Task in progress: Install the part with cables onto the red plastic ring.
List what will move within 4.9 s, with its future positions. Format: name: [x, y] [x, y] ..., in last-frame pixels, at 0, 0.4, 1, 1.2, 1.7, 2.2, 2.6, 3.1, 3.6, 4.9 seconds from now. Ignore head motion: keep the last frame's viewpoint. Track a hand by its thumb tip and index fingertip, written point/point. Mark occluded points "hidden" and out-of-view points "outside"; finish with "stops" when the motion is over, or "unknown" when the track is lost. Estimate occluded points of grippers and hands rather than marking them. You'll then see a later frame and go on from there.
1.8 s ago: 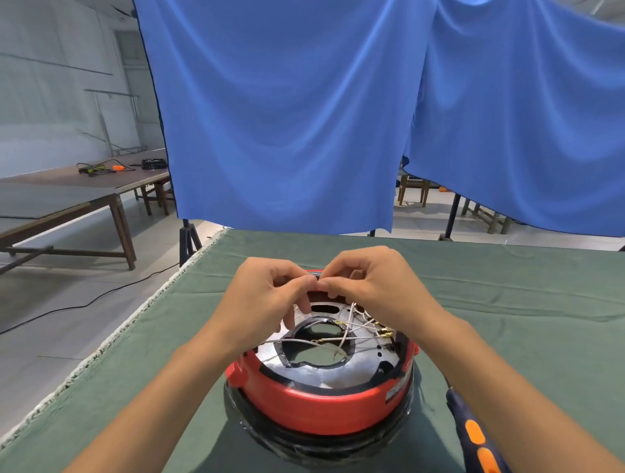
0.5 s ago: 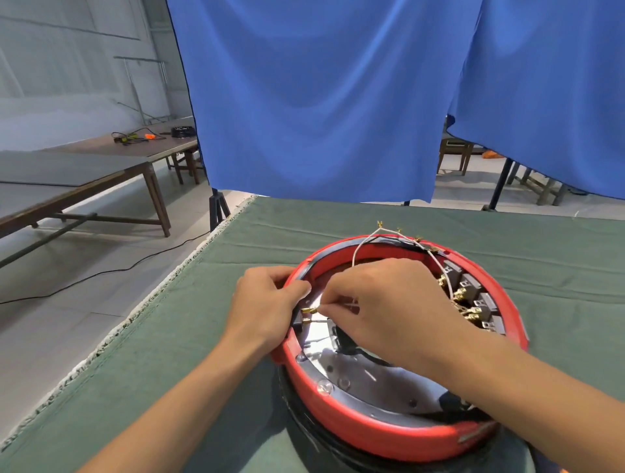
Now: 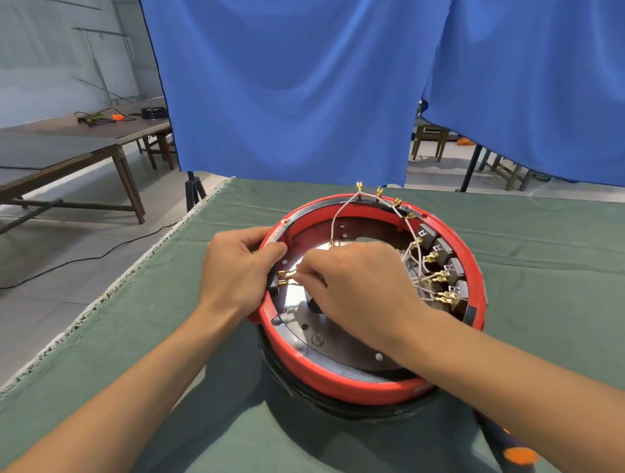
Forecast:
round appliance base with red plastic ring: [369, 307] [376, 303] [376, 302] [377, 301] [382, 306] [381, 301] [379, 303] [377, 313] [379, 316] [331, 324]
white cable chain with brass terminals: [398, 208] [406, 200] [405, 202] [409, 203] [423, 222] [424, 216] [420, 222] [409, 230] [418, 231] [374, 257]
left hand: [282, 244]/[288, 247] [285, 240]/[298, 231] [286, 237]/[304, 229] [286, 237]/[303, 227] [289, 241]/[308, 221] [284, 239]/[295, 227] [284, 240]/[287, 241] [282, 251]/[284, 254] [282, 251]/[285, 253] [358, 241]/[354, 254]
right hand: [286, 267]/[294, 270] [295, 270]/[300, 277] [293, 272]/[289, 272] [299, 272]/[290, 276] [297, 273]/[303, 295] [291, 276]/[293, 289] [296, 277]/[300, 296] [290, 287]/[291, 300] [292, 289]/[296, 302] [396, 248]/[375, 239]

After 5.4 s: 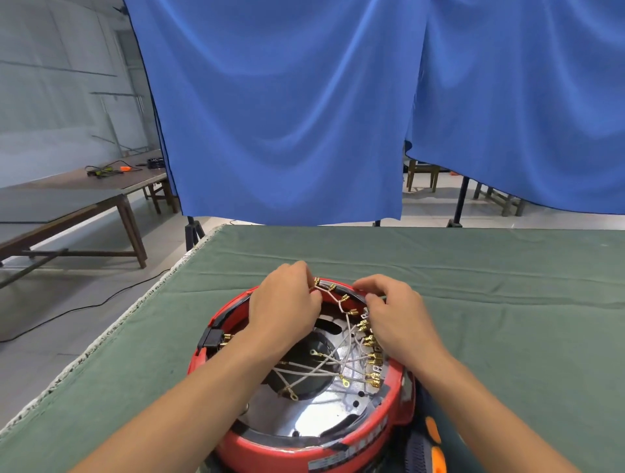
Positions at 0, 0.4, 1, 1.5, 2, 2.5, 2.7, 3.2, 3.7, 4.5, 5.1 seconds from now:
white cable chain with brass terminals: [342, 303] [351, 314] [357, 326] [358, 336] [359, 334] [354, 322] [348, 335] [361, 302] [375, 315] [331, 299] [344, 294]
left hand: [314, 279]/[309, 276] [317, 290]/[323, 291] [350, 301]/[352, 314] [354, 319]/[359, 332] [358, 310]/[360, 328] [354, 300]/[351, 319] [349, 305]/[343, 326] [337, 277]/[341, 281] [368, 313]/[355, 335] [345, 318]/[337, 338] [280, 341]/[289, 357]
right hand: [370, 292]/[349, 284] [372, 290]/[349, 285] [371, 286]/[351, 285] [374, 293]/[352, 286] [374, 293]/[353, 284] [358, 288]/[350, 297] [337, 332]/[345, 336] [348, 289]/[355, 296] [370, 293]/[366, 288] [330, 312]/[332, 315] [354, 327]/[354, 344]

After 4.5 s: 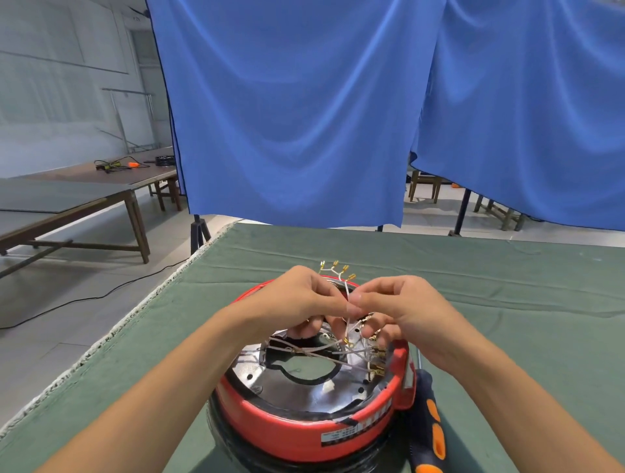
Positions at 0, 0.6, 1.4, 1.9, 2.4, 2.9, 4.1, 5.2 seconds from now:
white cable chain with brass terminals: [347, 290] [358, 286] [359, 290] [376, 267] [382, 262] [355, 274] [352, 292] [357, 303]
left hand: [359, 307]/[351, 324] [300, 325]/[306, 340] [292, 341]/[321, 344] [303, 323]/[302, 323] [299, 332]/[299, 325] [262, 325]/[292, 337] [236, 316]/[248, 329] [252, 299]/[258, 288]
right hand: [345, 301]/[346, 305] [365, 317]/[365, 331] [354, 325]/[357, 327] [368, 276]/[364, 276] [366, 264]/[369, 268] [338, 293]/[343, 296] [349, 303]/[346, 312] [247, 321]/[254, 330]

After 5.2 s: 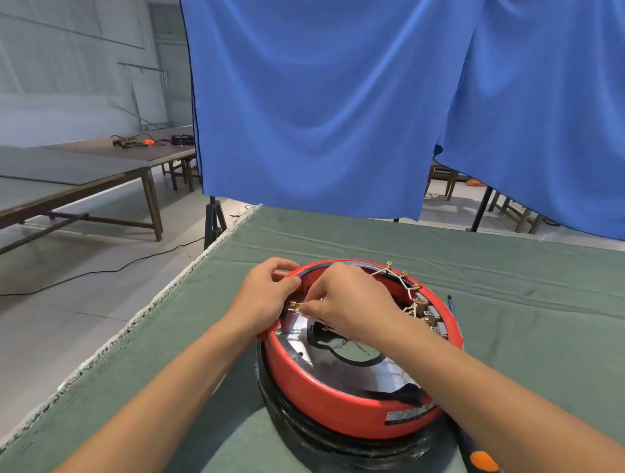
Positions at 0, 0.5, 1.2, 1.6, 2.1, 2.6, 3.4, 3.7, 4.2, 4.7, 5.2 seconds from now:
white cable chain with brass terminals: [408, 290] [407, 290] [415, 297] [414, 298] [417, 300] [419, 300] [418, 302] [407, 302] [370, 323] [365, 323] [354, 302]
left hand: [295, 279]/[300, 270] [294, 279]/[302, 271] [299, 282]/[315, 269] [297, 281]/[316, 275] [297, 288]/[315, 285] [298, 285]/[325, 288] [298, 287]/[317, 282] [299, 284]/[315, 278] [320, 275]/[329, 275] [349, 281]/[352, 301] [308, 249]/[311, 256]
right hand: [295, 300]/[301, 310] [291, 312]/[306, 314] [292, 315]/[303, 319] [298, 317]/[303, 320] [301, 318]/[305, 321] [302, 317]/[299, 327] [300, 318]/[298, 328] [318, 321]/[336, 319] [332, 287]/[335, 303] [352, 253]/[348, 275] [348, 324]/[354, 312]

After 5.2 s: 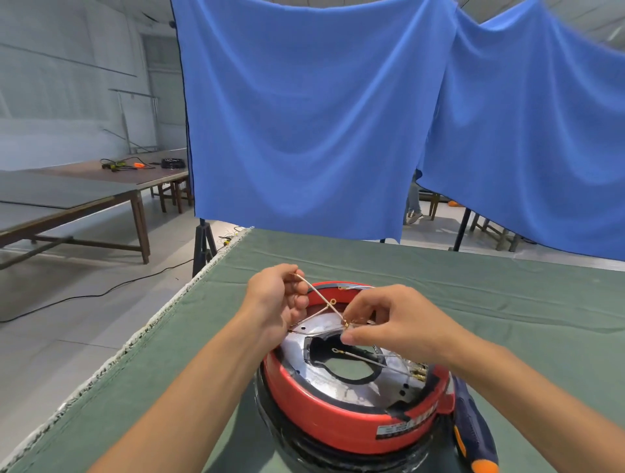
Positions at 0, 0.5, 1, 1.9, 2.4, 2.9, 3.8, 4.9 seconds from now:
white cable chain with brass terminals: [342, 318] [355, 302] [418, 228] [417, 255] [406, 305] [407, 328] [397, 338] [400, 341]
left hand: [299, 269]/[302, 276] [296, 268]/[297, 276] [322, 250]/[334, 264] [384, 223]/[389, 244] [356, 272]/[353, 277] [402, 301]/[401, 307] [392, 323]/[393, 328] [398, 321]/[399, 328]
right hand: [336, 337]/[342, 326] [352, 308]/[365, 310] [412, 189]/[410, 200] [402, 244]/[398, 258] [405, 319]/[402, 310] [404, 321]/[397, 306] [413, 295]/[410, 294] [409, 300]/[403, 306]

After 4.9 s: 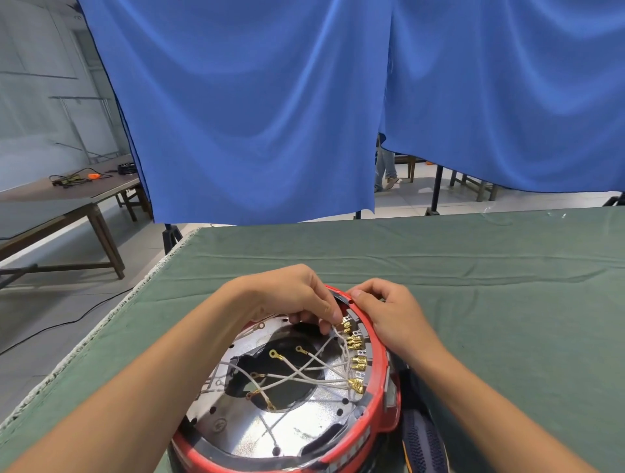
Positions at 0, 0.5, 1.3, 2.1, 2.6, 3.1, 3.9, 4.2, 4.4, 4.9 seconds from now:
round appliance base with red plastic ring: [285, 388] [285, 389] [285, 392] [278, 403] [280, 399] [280, 401] stops
white cable chain with brass terminals: [342, 341] [342, 341] [343, 346] [339, 368] [336, 360] stops
left hand: [339, 318]/[338, 327] [340, 318]/[340, 323] [346, 320]/[343, 330] [353, 335]/[355, 335] [343, 331]/[351, 332] [340, 339]/[341, 340] [333, 337]/[334, 337] stops
right hand: [351, 289]/[344, 299] [350, 289]/[342, 299] [352, 287]/[358, 295] [350, 308]/[370, 325] stops

